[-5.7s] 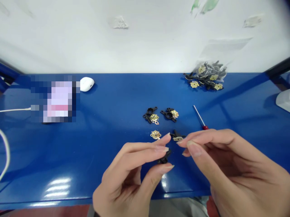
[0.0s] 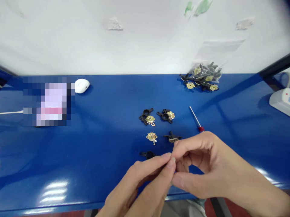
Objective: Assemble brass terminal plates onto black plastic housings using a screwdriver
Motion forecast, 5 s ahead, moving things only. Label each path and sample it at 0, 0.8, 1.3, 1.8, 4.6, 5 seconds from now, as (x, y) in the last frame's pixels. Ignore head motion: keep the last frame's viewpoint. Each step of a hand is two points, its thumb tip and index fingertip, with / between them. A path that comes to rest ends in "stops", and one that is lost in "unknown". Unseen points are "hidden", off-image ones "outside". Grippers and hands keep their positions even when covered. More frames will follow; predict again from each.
black round plastic rotor: hidden hidden (167, 171) (168, 162) (170, 182) (170, 183)
black plastic housing with tabs: (149, 155) (149, 155) (149, 155) (149, 155) (163, 180) (162, 181)
right hand: (167, 197)/(168, 174) (163, 195)/(167, 180) (168, 172)/(159, 169) (172, 164)/(166, 162) (173, 191)/(162, 182) (174, 186)/(160, 182)

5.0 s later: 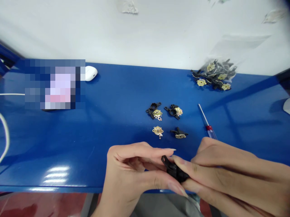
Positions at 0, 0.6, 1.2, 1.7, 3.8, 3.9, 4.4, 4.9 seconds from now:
black round plastic rotor: (181, 174) (184, 176) (185, 175) (184, 174) (180, 169) (180, 169) (178, 166) (174, 158)
black plastic housing with tabs: (176, 171) (178, 173) (179, 172) (180, 172) (179, 168) (179, 168) (177, 165) (175, 158)
left hand: (187, 181)/(174, 156) (198, 190)/(176, 158) (203, 190)/(175, 156) (206, 199)/(177, 159) (192, 177)/(164, 152) (192, 177)/(165, 151) (189, 170)/(166, 146) (188, 162)/(172, 137)
right hand: (186, 178)/(171, 173) (177, 191)/(169, 176) (183, 177)/(180, 173) (179, 177)/(190, 172) (185, 173)/(197, 183) (185, 173)/(196, 183) (184, 168)/(193, 180) (182, 180)/(184, 155)

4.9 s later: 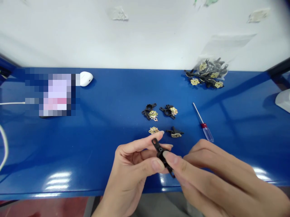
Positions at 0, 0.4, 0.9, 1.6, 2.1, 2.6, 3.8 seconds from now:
black round plastic rotor: (164, 157) (165, 150) (162, 149) (161, 148) (159, 149) (161, 148) (142, 139)
black plastic housing with tabs: (163, 157) (165, 149) (162, 148) (160, 148) (159, 149) (161, 148) (141, 138)
left hand: (175, 160)/(162, 138) (168, 151)/(155, 128) (165, 145)/(154, 131) (165, 146)/(153, 132) (158, 140)/(152, 138) (157, 139)/(154, 137) (143, 134)/(134, 127)
right hand: (173, 177)/(173, 154) (172, 159)/(173, 138) (170, 157)/(167, 142) (167, 158)/(165, 146) (166, 156)/(161, 143) (167, 157)/(162, 144) (177, 138)/(170, 130)

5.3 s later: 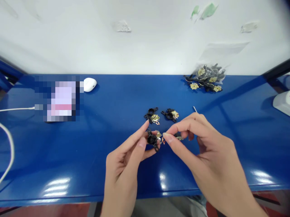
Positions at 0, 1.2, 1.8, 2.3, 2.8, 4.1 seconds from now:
black round plastic rotor: (152, 139) (157, 145) (156, 145) (145, 135) stops
black plastic housing with tabs: (152, 140) (157, 145) (156, 145) (145, 135) stops
small brass contact ring: (163, 139) (158, 146) (156, 145) (145, 135) stops
left hand: (147, 135)/(147, 124) (162, 148)/(155, 128) (161, 146)/(151, 129) (152, 139)/(145, 126) (153, 140)/(147, 127) (153, 140)/(147, 127)
right hand: (168, 133)/(168, 140) (163, 140)/(163, 141) (161, 140)/(160, 141) (167, 138)/(164, 139) (165, 139)/(161, 140) (160, 130)/(163, 132)

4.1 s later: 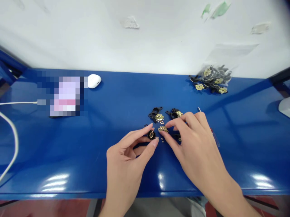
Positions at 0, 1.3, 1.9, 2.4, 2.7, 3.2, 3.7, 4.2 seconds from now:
black round plastic rotor: (151, 135) (157, 138) hidden hidden hidden hidden hidden hidden
black plastic housing with tabs: (151, 135) (158, 138) (159, 141) (159, 143) (159, 143) (159, 142) (160, 143) (161, 143)
brass terminal plate: (163, 130) (164, 138) (161, 141) (160, 144) stops
small brass contact ring: (151, 135) (158, 138) hidden hidden hidden hidden hidden hidden
left hand: (159, 139)/(153, 125) (167, 149)/(159, 125) (170, 150)/(165, 130) (166, 146)/(162, 130) (165, 146)/(160, 131) (164, 144)/(157, 128) (163, 143)/(157, 130) (162, 142)/(157, 133)
right hand: (165, 129)/(168, 131) (168, 134)/(167, 135) (165, 137)/(164, 141) (165, 136)/(162, 141) (164, 137)/(161, 140) (164, 139)/(163, 143) (163, 139)/(164, 144) (164, 140)/(167, 146)

